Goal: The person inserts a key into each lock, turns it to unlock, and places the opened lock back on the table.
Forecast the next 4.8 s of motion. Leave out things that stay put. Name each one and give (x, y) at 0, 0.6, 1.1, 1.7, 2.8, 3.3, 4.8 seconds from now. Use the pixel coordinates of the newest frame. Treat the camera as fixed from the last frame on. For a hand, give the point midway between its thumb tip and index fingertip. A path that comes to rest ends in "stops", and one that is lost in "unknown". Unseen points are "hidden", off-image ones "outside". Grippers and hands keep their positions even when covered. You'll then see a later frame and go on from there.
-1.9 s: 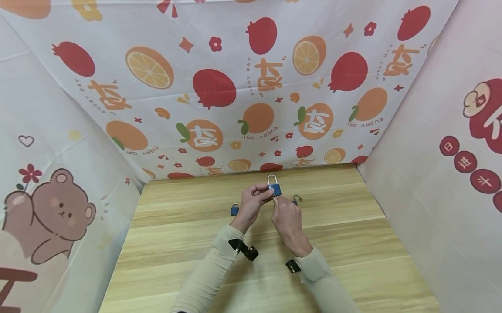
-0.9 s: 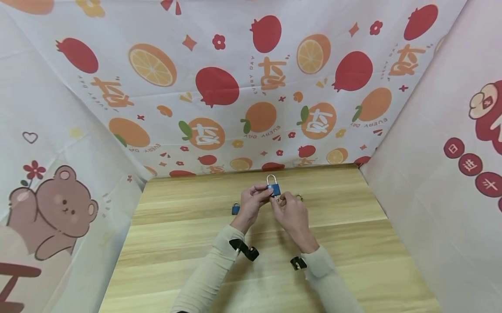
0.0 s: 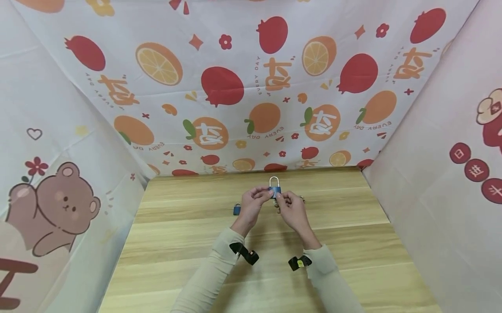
blue padlock with key inserted: (275, 190) (276, 190) (276, 190) (273, 192) (271, 195) (271, 196) (268, 199)

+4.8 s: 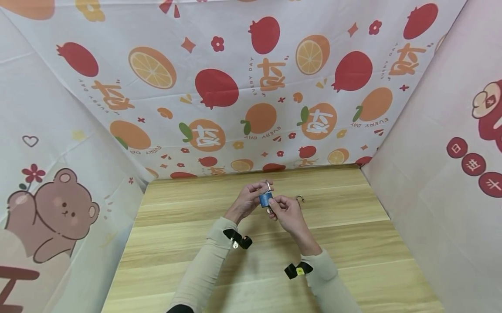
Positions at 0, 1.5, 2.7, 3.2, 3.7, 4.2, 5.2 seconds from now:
left hand: (256, 188) (256, 190) (259, 194) (259, 201) (257, 203) stops

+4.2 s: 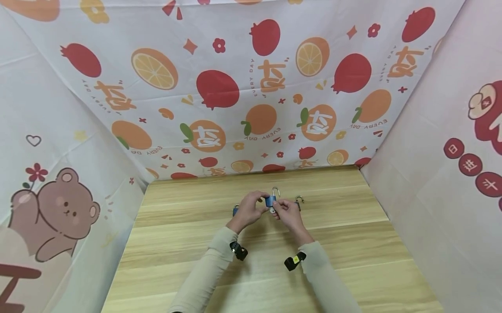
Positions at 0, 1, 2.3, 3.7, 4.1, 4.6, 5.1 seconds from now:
left hand: (257, 203) (256, 207) (254, 211) (254, 211) (254, 212) (253, 210) (247, 198)
right hand: (260, 205) (261, 209) (257, 216) (260, 215) (260, 215) (260, 215) (263, 201)

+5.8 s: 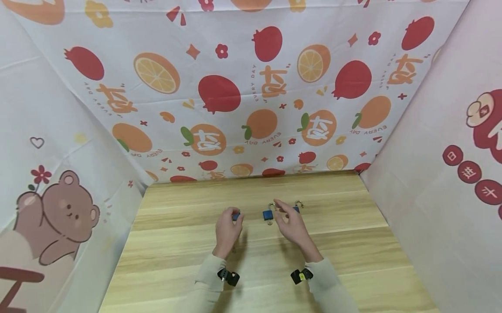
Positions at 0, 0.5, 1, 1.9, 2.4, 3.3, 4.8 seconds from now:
left hand: (229, 213) (222, 225) (220, 236) (221, 247) (223, 250) (221, 250) (220, 254)
right hand: (261, 207) (260, 212) (259, 214) (258, 219) (259, 220) (258, 224) (255, 224)

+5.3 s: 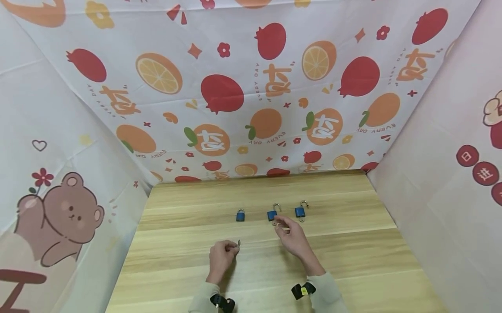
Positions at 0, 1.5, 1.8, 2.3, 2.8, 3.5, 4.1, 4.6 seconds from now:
small silver key: (238, 245) (244, 223) (246, 222) (251, 216) (253, 212) (256, 212) stops
left hand: (224, 250) (228, 227) (230, 225) (234, 221) (236, 216) (239, 216) stops
right hand: (261, 223) (260, 216) (258, 215) (255, 213) (251, 211) (245, 211) (244, 214) (243, 215)

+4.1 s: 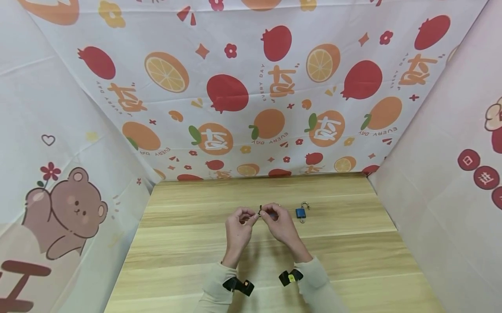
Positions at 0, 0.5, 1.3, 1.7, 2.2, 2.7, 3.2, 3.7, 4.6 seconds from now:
small silver key: (260, 210) (260, 210) (266, 207) (270, 205) (272, 205) (276, 204) stops
left hand: (243, 215) (244, 217) (243, 215) (237, 214) (230, 212) (227, 211) (228, 210) (229, 212) (232, 215)
right hand: (247, 213) (245, 214) (251, 211) (255, 210) (257, 209) (260, 208) stops

